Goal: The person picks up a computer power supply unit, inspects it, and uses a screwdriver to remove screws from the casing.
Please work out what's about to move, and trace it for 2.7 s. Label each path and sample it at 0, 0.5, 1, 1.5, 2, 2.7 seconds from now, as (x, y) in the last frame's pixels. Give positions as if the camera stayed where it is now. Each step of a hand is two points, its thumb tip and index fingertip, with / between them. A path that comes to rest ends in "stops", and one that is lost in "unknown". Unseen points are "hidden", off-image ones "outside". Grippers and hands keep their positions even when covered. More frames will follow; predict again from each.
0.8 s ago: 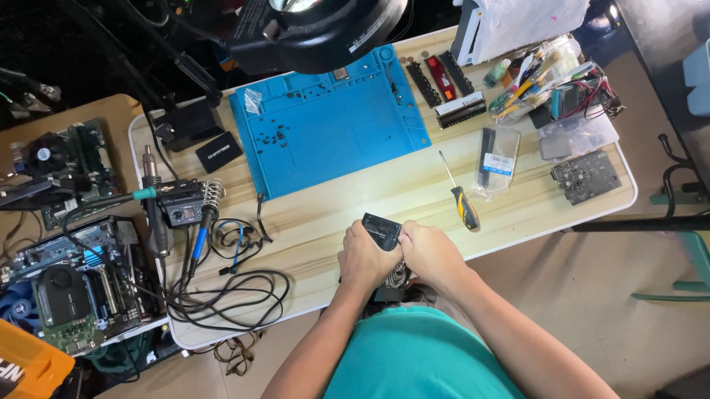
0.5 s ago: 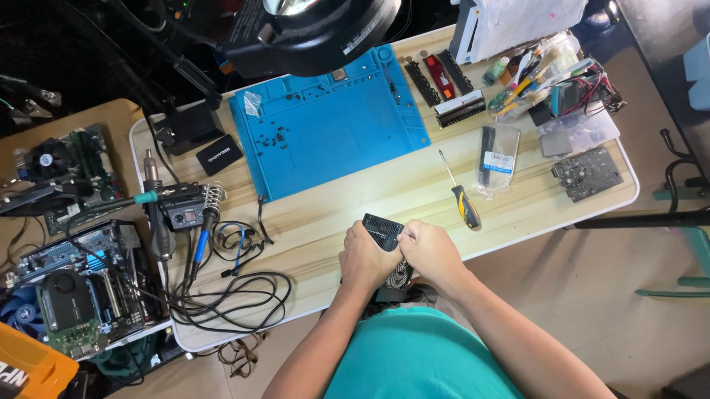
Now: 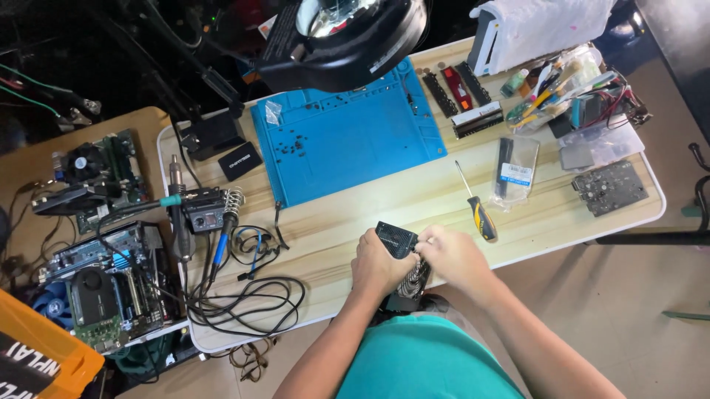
red-handled screwdriver: hidden (463, 297) (446, 273) (448, 277) (462, 269) (477, 268)
left hand: (414, 254)/(378, 236) (415, 245)/(379, 235) (417, 242)/(383, 230) (421, 243)/(386, 232) (426, 245)/(383, 231) (427, 246)/(380, 225)
right hand: (425, 244)/(424, 243) (456, 292)/(446, 305) (455, 284)/(442, 273) (457, 284)/(444, 290) (464, 276)/(446, 268) (469, 267)/(483, 283)

